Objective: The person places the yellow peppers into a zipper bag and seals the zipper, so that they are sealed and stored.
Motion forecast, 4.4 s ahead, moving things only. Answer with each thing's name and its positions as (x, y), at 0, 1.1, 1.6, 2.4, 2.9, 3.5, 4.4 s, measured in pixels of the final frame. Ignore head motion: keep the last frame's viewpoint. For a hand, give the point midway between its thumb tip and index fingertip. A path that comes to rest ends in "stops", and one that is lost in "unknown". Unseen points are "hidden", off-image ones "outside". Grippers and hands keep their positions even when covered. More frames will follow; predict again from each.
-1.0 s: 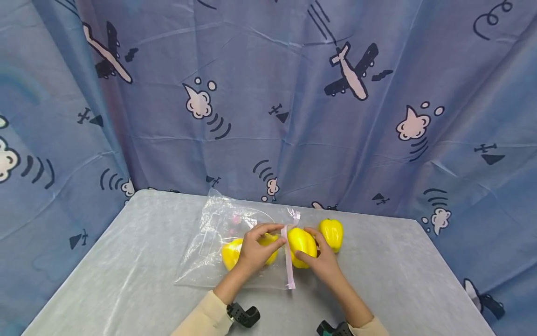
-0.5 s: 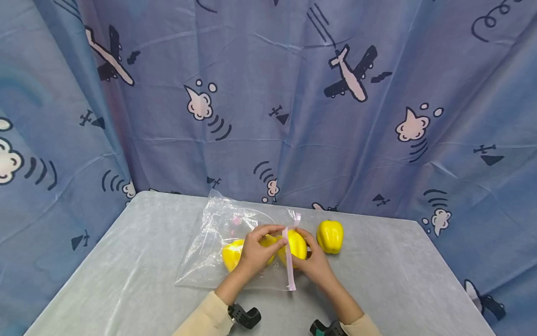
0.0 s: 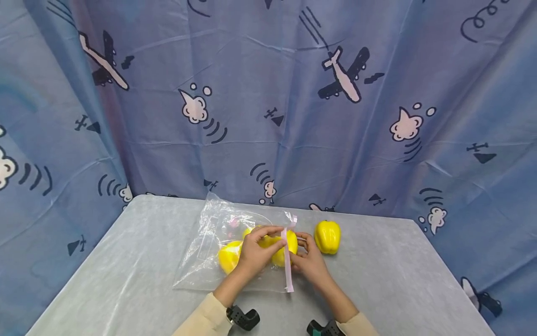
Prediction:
yellow bell pepper: (284, 247) (273, 243) (265, 234) (261, 236) stops
right hand: (298, 241) (289, 236) (285, 238) (286, 242) (297, 241) (323, 229) (338, 225)

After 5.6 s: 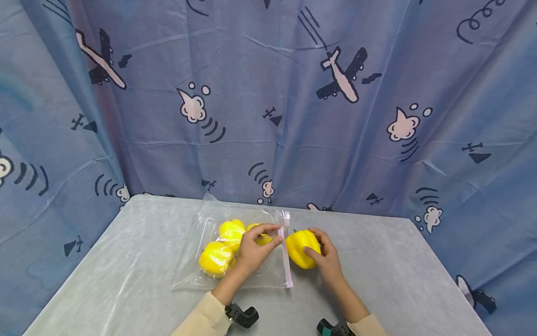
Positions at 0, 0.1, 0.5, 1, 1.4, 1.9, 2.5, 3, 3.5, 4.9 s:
yellow bell pepper: (303, 249) (301, 250) (292, 255) (286, 262) (281, 265) (277, 267) (270, 267) (264, 267) (262, 268) (259, 267)
right hand: (315, 237) (312, 238) (304, 242) (296, 248) (294, 253) (291, 256) (287, 256) (281, 256) (279, 260) (301, 216)

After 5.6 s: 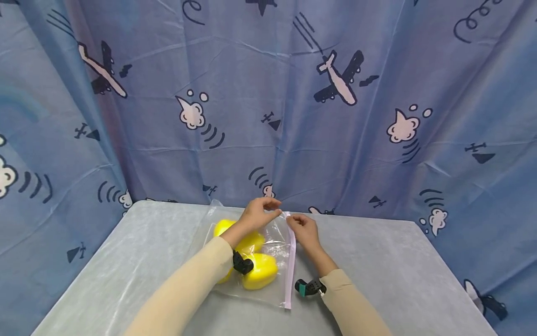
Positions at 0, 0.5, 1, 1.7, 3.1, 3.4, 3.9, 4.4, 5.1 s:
right hand: (297, 218) (295, 216) (293, 215) (295, 211) (294, 216) (294, 223) (295, 241) (297, 258) (296, 254)

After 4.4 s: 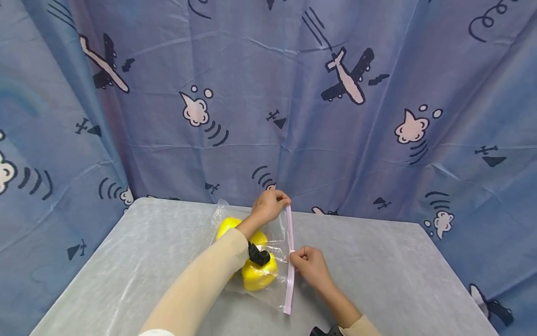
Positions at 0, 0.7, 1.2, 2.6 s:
right hand: (301, 259) (301, 256) (299, 246) (304, 291)

